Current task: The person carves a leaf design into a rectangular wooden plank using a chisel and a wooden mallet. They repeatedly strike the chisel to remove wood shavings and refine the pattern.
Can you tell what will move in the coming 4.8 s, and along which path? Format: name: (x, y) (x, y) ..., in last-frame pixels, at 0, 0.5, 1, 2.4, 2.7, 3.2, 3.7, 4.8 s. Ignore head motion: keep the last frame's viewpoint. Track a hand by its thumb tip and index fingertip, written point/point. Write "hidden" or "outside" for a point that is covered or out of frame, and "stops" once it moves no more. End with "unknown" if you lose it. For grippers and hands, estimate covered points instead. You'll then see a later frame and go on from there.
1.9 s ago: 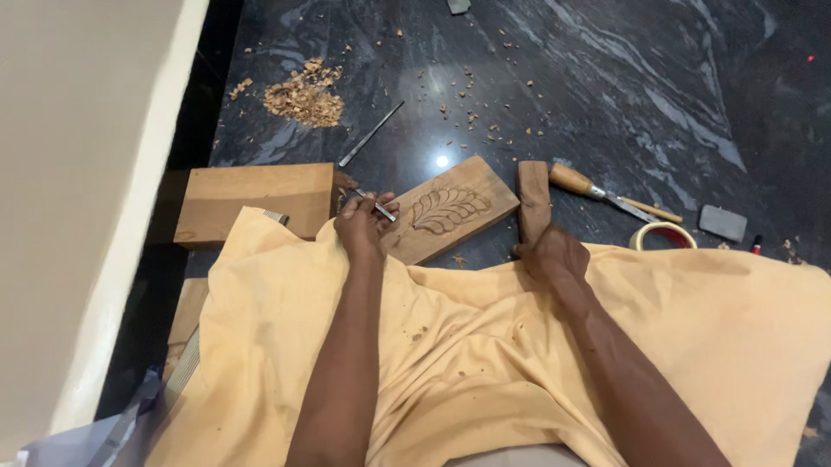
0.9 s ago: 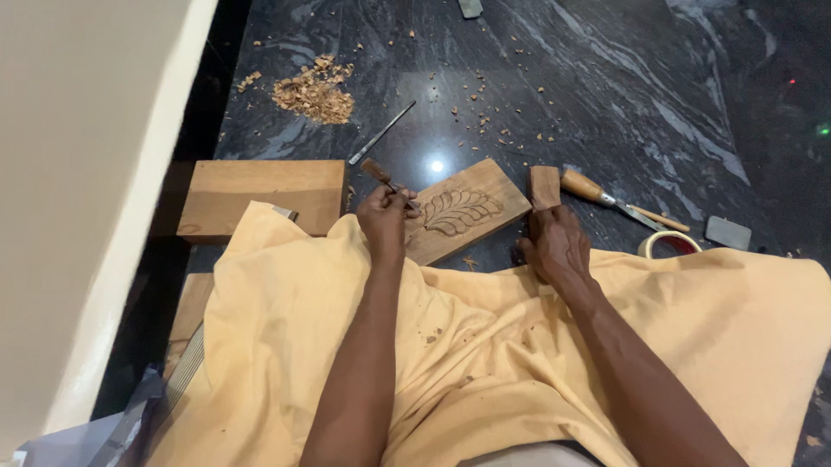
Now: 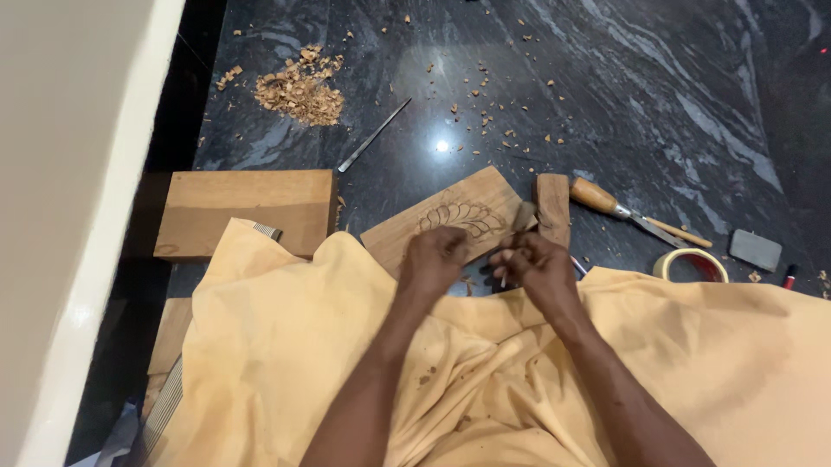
small chisel with dark wooden handle: (515, 241) (609, 209) (611, 226) (559, 238) (502, 228) (474, 176) stops
wooden block mallet: (553, 230) (553, 230) (553, 230) (553, 230) (553, 230) (540, 220) (547, 219) (575, 171)
wooden plank with carved leaf: (449, 226) (452, 227) (436, 225) (435, 221) (415, 218) stops
left hand: (464, 248)/(462, 235) (445, 284)/(425, 206) (418, 257)/(408, 200) (440, 268)/(401, 211) (520, 221)/(500, 213) (498, 177)/(502, 154) (496, 167)/(493, 163) (494, 165)/(490, 163)
right hand: (507, 251)/(504, 246) (596, 214)/(591, 211) (602, 233)/(598, 229) (557, 241)/(545, 240) (506, 252)/(502, 234) (529, 253)/(555, 239) (533, 256)/(546, 241) (542, 223)/(568, 190)

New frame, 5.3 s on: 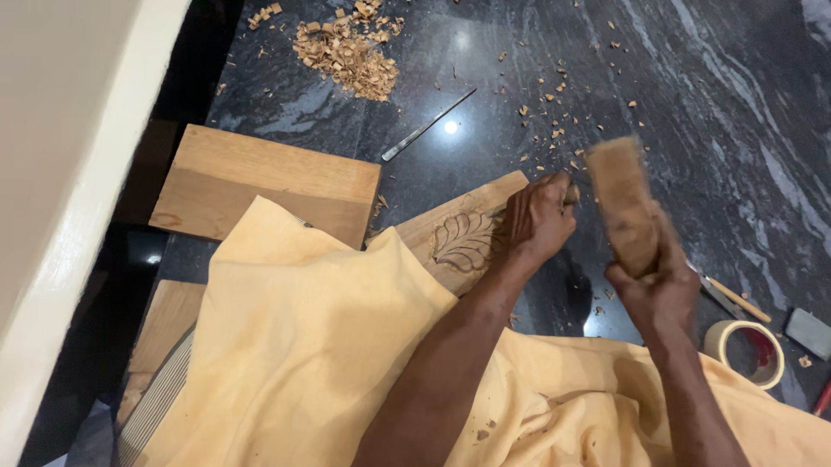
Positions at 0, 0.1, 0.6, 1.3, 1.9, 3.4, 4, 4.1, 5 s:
wooden block mallet: (627, 214) (670, 207) (645, 201) (674, 238) (660, 253) (638, 228) (664, 242) (669, 240) (638, 220)
right hand: (615, 267)/(657, 212) (615, 260)/(651, 218) (612, 255)/(644, 222) (636, 290)/(679, 247) (620, 304)/(651, 273) (595, 279)/(647, 236) (616, 285)/(659, 252) (616, 284)/(665, 249) (602, 271)/(647, 236)

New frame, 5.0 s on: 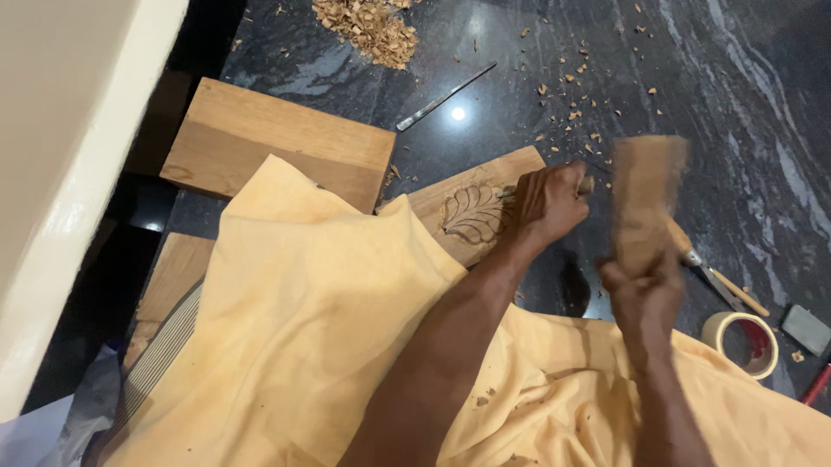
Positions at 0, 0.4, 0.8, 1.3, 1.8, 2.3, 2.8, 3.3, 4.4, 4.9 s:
small chisel with dark wooden handle: (547, 191) (542, 191) (552, 211) (548, 201) (543, 198) (538, 199) (543, 215) (543, 203) stops
wooden block mallet: (645, 210) (616, 215) (693, 246) (675, 247) (646, 226) (611, 226) (652, 231) (655, 234) (668, 232) (645, 223)
left hand: (575, 191)/(576, 185) (576, 183)/(574, 177) (593, 210)/(587, 204) (584, 201)/(576, 200) (577, 200)/(571, 199) (573, 201)/(568, 199) (588, 216)/(580, 210) (580, 202)/(574, 199) stops
right hand: (605, 259)/(652, 227) (596, 266)/(658, 217) (629, 287)/(667, 267) (618, 288)/(656, 265) (587, 270)/(637, 240) (586, 276)/(644, 232) (601, 273)/(663, 235) (602, 278)/(659, 239) (605, 274)/(661, 243) (596, 265)/(633, 236)

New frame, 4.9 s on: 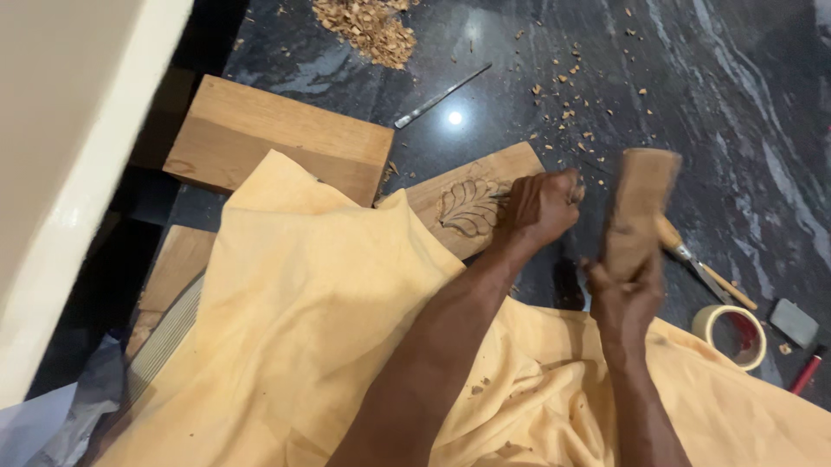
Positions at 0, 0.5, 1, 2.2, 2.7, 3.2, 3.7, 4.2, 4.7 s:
small chisel with dark wooden handle: (540, 195) (538, 194) (538, 202) (532, 204) (526, 208) (538, 195) (534, 191) (538, 191) (539, 184)
wooden block mallet: (638, 219) (635, 223) (657, 230) (601, 233) (608, 240) (657, 230) (605, 215) (653, 215) (637, 209)
left hand: (569, 198)/(571, 191) (571, 195)/(568, 194) (575, 202)/(568, 204) (561, 217)/(559, 210) (560, 216)/(555, 215) (576, 192)/(569, 190) (568, 191)/(563, 188) (572, 194)/(570, 184) (575, 178)/(570, 172)
right hand: (589, 260)/(626, 232) (582, 268)/(643, 228) (601, 272)/(663, 234) (573, 279)/(633, 235) (573, 282)/(637, 240) (603, 272)/(677, 232) (579, 267)/(639, 220) (598, 259)/(666, 218) (586, 254)/(657, 214)

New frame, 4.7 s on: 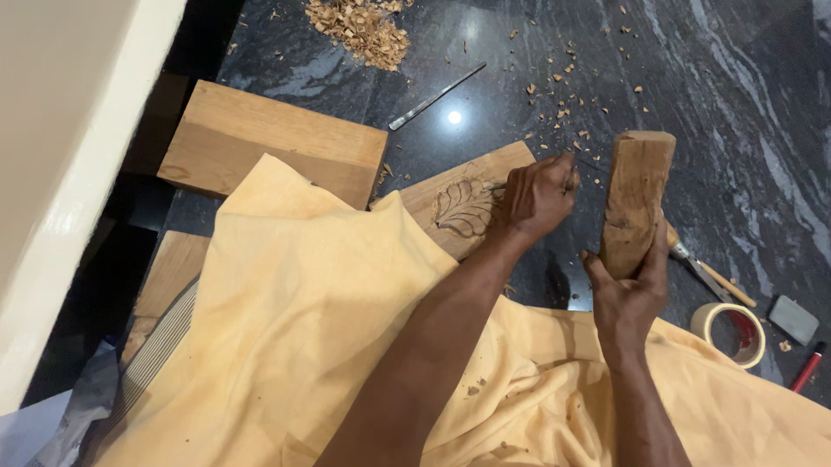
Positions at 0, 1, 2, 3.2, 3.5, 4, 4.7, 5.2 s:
small chisel with dark wooden handle: (536, 183) (482, 164) (427, 174) (467, 247) (444, 184) (525, 167) (528, 179) (535, 183)
wooden block mallet: (635, 208) (586, 255) (612, 276) stops
wooden plank with carved leaf: (469, 204) (469, 204) (491, 208) (507, 210) (511, 237) (519, 245) stops
left hand: (572, 176)/(567, 170) (509, 144)/(508, 143) (432, 136)/(432, 124) (474, 253)/(466, 245) (465, 183)/(464, 175) (540, 166)/(545, 157) (527, 197)/(530, 187) (529, 197)/(536, 190)
right hand: (585, 253)/(657, 211) (558, 285)/(583, 271) (470, 267)/(470, 249) (519, 247)/(535, 198) (534, 294)/(544, 230) (598, 310)/(630, 275) (585, 317)/(625, 271) (585, 324)/(628, 271)

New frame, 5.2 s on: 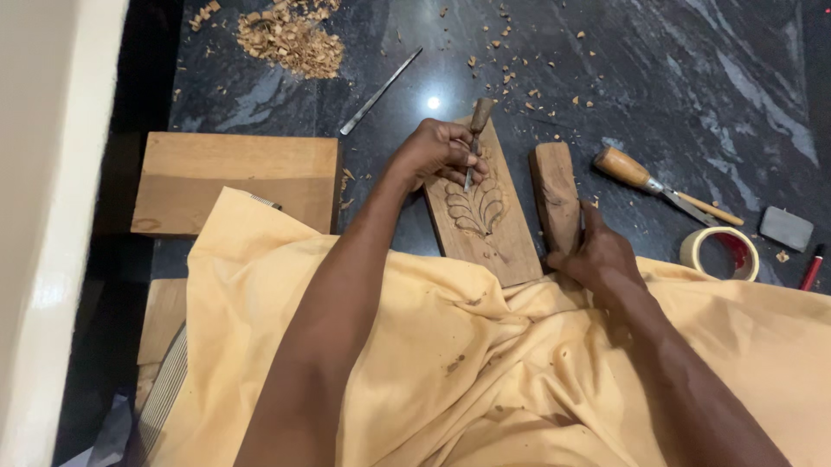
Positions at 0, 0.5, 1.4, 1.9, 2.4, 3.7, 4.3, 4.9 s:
small chisel with dark wooden handle: (475, 143) (488, 148) (490, 152) (491, 155) (496, 159) (478, 149) (475, 155) (458, 141)
wooden block mallet: (557, 209) (564, 199) (618, 136) (636, 111) (615, 83) (585, 76) (533, 113) (590, 128)
left hand: (472, 158)/(478, 150) (480, 163)/(488, 161) (481, 170)/(492, 165) (481, 171)/(492, 166) (481, 179)/(491, 177) (469, 170)/(478, 164) (467, 178)/(480, 167) (453, 160)/(462, 151)
right hand: (551, 261)/(582, 202) (562, 248)/(574, 207) (593, 210)/(626, 180) (606, 191)/(648, 151) (588, 175)/(618, 110) (579, 161)/(596, 88) (571, 176)/(576, 98) (588, 200)/(615, 135)

